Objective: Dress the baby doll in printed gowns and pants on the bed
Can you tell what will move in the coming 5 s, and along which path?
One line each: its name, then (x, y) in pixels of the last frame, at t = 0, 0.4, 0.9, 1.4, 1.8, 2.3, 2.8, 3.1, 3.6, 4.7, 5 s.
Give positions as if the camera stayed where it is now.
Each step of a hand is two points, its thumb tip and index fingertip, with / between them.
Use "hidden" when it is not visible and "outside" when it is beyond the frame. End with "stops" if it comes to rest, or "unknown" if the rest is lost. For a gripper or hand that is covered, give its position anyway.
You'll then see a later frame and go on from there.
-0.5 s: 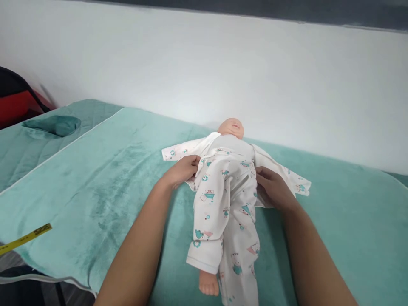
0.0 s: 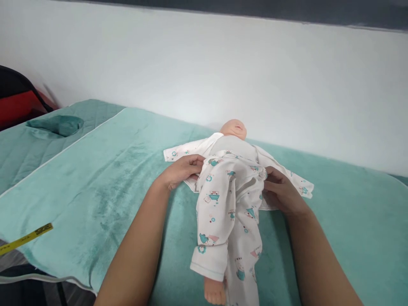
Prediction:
left hand: (206, 171)/(209, 168) (212, 174)/(210, 172) (208, 172)/(201, 175) (198, 179)/(201, 177) (204, 163)/(208, 163) (214, 162)/(210, 162) (220, 160)/(224, 166) (217, 155)/(224, 158) (215, 166)/(223, 164) (209, 159)/(212, 155) (224, 160)/(223, 160)
right hand: (258, 184)/(260, 180) (256, 192)/(254, 193) (255, 193)/(254, 191) (252, 191)/(250, 185) (253, 177)/(246, 171) (251, 173)/(246, 169) (251, 173)/(244, 174) (249, 175)/(245, 171) (248, 179)/(247, 165) (250, 174)/(248, 169) unknown

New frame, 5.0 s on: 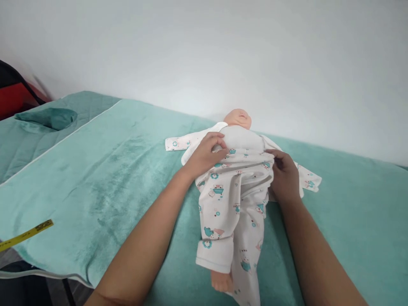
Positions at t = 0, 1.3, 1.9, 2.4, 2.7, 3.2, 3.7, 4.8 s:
baby doll: (238, 134) (238, 134) (238, 134) (238, 134) (238, 134) (238, 134) (242, 125) (238, 124)
white printed baby pants: (233, 211) (231, 206) (232, 203) (231, 202) (229, 201) (231, 201) (246, 202) (247, 204)
left hand: (227, 151)/(226, 152) (214, 137)/(210, 141) (219, 133)/(219, 133) (219, 131)/(218, 131) (212, 142)/(216, 140) (210, 159)/(214, 158) (229, 162)/(229, 157) (224, 152)/(220, 149)

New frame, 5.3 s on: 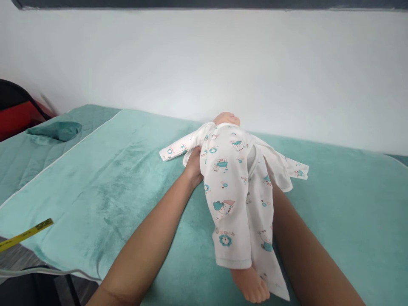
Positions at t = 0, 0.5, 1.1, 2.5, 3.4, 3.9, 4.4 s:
baby doll: (227, 126) (227, 126) (213, 137) stops
white printed baby pants: (237, 195) (234, 193) (226, 202) (225, 208) (223, 199) (223, 201) (223, 204)

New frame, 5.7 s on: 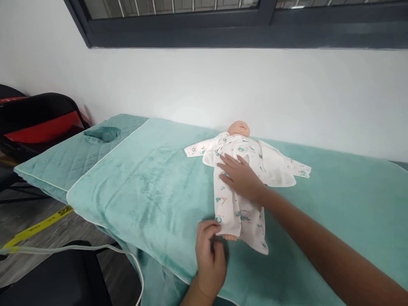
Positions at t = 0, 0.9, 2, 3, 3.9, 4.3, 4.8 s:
white printed baby pants: (239, 201) (241, 186) (239, 186) (240, 195) (239, 196) (235, 193) (232, 193)
left hand: (213, 236)/(222, 230) (220, 169)/(221, 169) (224, 177)/(226, 173) (202, 179)/(209, 177) (212, 174)/(213, 169) (211, 173)/(212, 170) (209, 174)/(209, 168)
right hand: (222, 175)/(217, 166) (250, 187)/(245, 181) (245, 190)/(239, 184) (273, 203)/(261, 201) (239, 152)/(232, 145) (225, 138)/(227, 139) (219, 141)/(213, 140)

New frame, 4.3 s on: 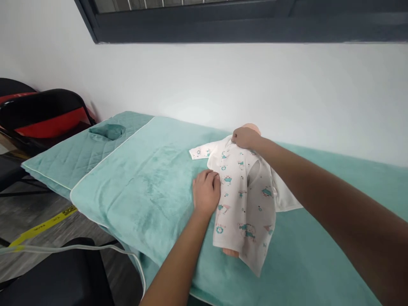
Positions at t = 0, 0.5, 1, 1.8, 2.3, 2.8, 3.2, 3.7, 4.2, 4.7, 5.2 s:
white printed baby pants: (245, 204) (245, 206) (244, 207) (244, 221) stops
white printed baby gown: (217, 152) (216, 154) (215, 158) (242, 159) (247, 161) (246, 160) (247, 159) (246, 163) (249, 167) stops
left hand: (217, 178)/(219, 175) (215, 179)/(215, 172) (215, 181)/(222, 181) (221, 186)/(227, 182) (222, 187)/(224, 189) (222, 183)/(222, 190) (220, 180)/(216, 192) (219, 178)/(215, 193) (217, 177)/(215, 191) (251, 138)/(251, 142) (253, 137)/(254, 138)
right hand: (233, 140)/(235, 142) (226, 144)/(220, 142) (225, 147)/(222, 148) (259, 155)/(254, 149) (253, 188)/(243, 187) (278, 163)/(280, 159) (268, 146)/(275, 151) (249, 187)/(254, 168) (260, 189)/(261, 197) (257, 143)/(259, 149) (258, 135)/(257, 140)

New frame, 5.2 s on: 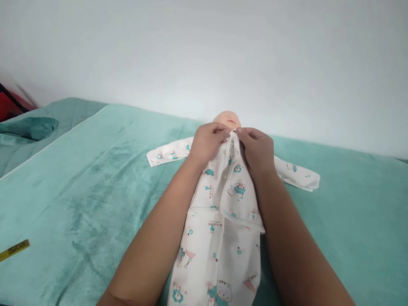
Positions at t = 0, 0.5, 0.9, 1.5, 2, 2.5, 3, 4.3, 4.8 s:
left hand: (229, 133)/(231, 134) (230, 133)/(230, 135) (229, 135)/(228, 131) (225, 140)/(228, 130) (224, 141)/(229, 130) (223, 139)/(225, 134) (225, 141)/(225, 133) stops
right hand: (237, 130)/(236, 136) (235, 133)/(233, 136) (234, 135)/(231, 134) (226, 143)/(229, 135) (228, 142)/(228, 134) (229, 141)/(229, 136) (231, 138)/(231, 135) (230, 143)/(231, 136) (231, 144)/(230, 137)

